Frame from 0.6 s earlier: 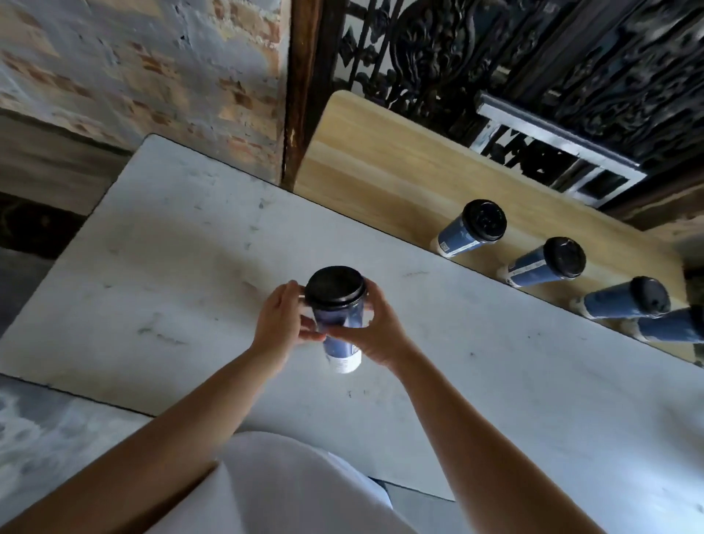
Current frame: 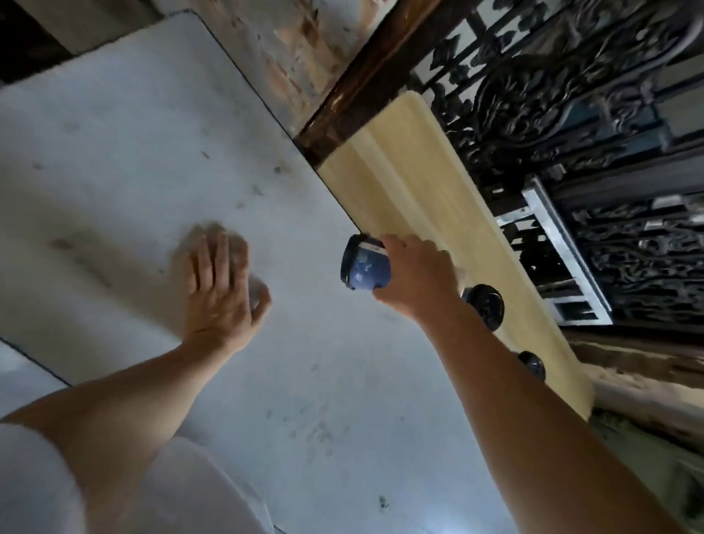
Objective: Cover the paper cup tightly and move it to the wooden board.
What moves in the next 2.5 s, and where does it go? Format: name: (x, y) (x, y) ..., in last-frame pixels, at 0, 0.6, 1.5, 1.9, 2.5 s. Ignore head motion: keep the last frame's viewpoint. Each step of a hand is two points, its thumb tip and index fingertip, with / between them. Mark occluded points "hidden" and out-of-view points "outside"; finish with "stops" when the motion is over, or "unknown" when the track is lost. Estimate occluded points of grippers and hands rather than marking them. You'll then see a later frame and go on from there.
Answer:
blue paper cup with black lid: (394, 268) (420, 231) (399, 279) (415, 193) (408, 218)
right hand: (379, 284)/(387, 243) (405, 251)/(393, 217) (369, 279)/(394, 263) (398, 203)/(423, 194) (385, 230)/(416, 223)

